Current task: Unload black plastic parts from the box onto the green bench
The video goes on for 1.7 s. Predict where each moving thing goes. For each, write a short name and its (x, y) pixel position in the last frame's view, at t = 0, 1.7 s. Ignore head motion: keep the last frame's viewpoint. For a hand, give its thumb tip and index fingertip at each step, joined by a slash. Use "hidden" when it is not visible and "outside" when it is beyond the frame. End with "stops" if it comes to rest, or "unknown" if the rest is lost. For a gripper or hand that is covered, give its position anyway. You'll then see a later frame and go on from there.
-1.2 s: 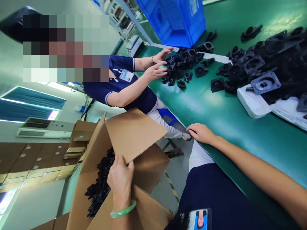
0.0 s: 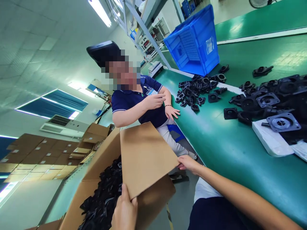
large cardboard box: (118, 182) outside
left hand: (132, 194)/(124, 185) outside
right hand: (178, 158)/(176, 163) outside/(135, 226)

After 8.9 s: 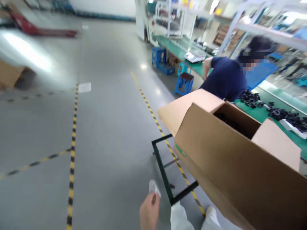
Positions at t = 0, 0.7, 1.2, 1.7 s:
small white rectangular label: (154, 188) outside outside outside

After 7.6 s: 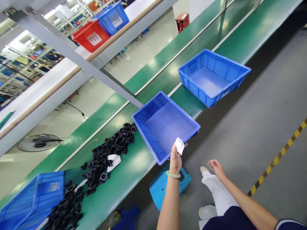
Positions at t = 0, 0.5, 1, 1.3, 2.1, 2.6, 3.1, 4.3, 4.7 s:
small white rectangular label: (179, 146) (174, 143) (176, 143) (169, 156) outside (91, 186) (116, 169) (121, 161) (123, 160)
creased white printed label: hidden hidden (196, 154) (218, 153) outside (90, 163) (110, 161) (121, 149) (127, 140)
left hand: (174, 145)/(177, 142) (169, 145)/(174, 141) (171, 144)/(174, 140) (164, 157)/(175, 155) outside outside (109, 182)/(110, 179) (123, 165)/(124, 163) (125, 164)/(126, 164)
right hand: (207, 158)/(208, 162) (185, 145)/(186, 146) (196, 155)/(198, 157) (217, 156)/(216, 155) outside (84, 187)/(93, 168) (114, 168)/(116, 159) (122, 159)/(121, 150) (124, 151)/(126, 144)

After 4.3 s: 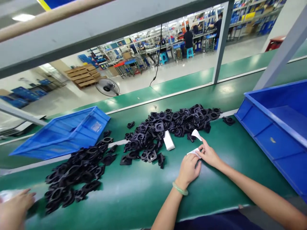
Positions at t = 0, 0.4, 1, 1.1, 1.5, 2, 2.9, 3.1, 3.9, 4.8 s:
small white rectangular label: (194, 153) (200, 155) (199, 155) (197, 155) (196, 157) (183, 161) (176, 172) (180, 167) (177, 161) (172, 159)
creased white printed label: (197, 135) (217, 126) (218, 140) (215, 141) (211, 142) (203, 147) (185, 155) (187, 155) (189, 151) (189, 151)
left hand: (199, 162)/(200, 160) (202, 164)/(203, 163) (199, 158)/(199, 158) (198, 156)/(198, 157) (194, 162)/(196, 161) (181, 165)/(183, 167) (176, 174)/(178, 172) (178, 172)/(182, 169) (175, 167)/(178, 165) (172, 166)/(175, 166)
right hand: (196, 150)/(199, 135) (216, 141)/(217, 132) (218, 139)/(219, 146) (215, 140)/(218, 148) (211, 141)/(212, 147) (202, 148)/(205, 153) (183, 156)/(186, 159) (186, 155)/(189, 159) (188, 152)/(190, 156) (189, 151)/(190, 155)

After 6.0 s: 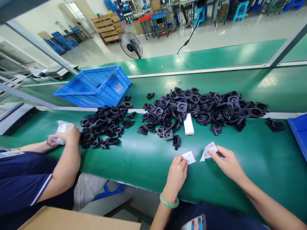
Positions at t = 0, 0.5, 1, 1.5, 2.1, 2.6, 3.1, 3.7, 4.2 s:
small white rectangular label: (189, 158) (186, 155) (186, 159) (188, 162) (189, 157) (188, 154) (187, 156) (193, 156) (196, 155)
creased white printed label: (209, 151) (192, 154) (190, 153) (191, 153) (193, 152) (200, 151) (185, 148) (219, 136) (207, 141)
left hand: (187, 164)/(188, 166) (187, 170)/(187, 165) (181, 160)/(183, 163) (183, 170)/(184, 169) (191, 174)/(191, 165) (189, 172)/(189, 164) (184, 168)/(184, 165) (185, 160)/(187, 158) (177, 158)/(179, 157)
right hand: (208, 151)/(209, 157) (190, 156)/(190, 159) (189, 155)/(191, 159) (190, 152)/(192, 158) (193, 153)/(198, 161) (200, 151)/(198, 155) (194, 156)/(188, 149) (214, 145)/(216, 145) (205, 150)/(205, 148)

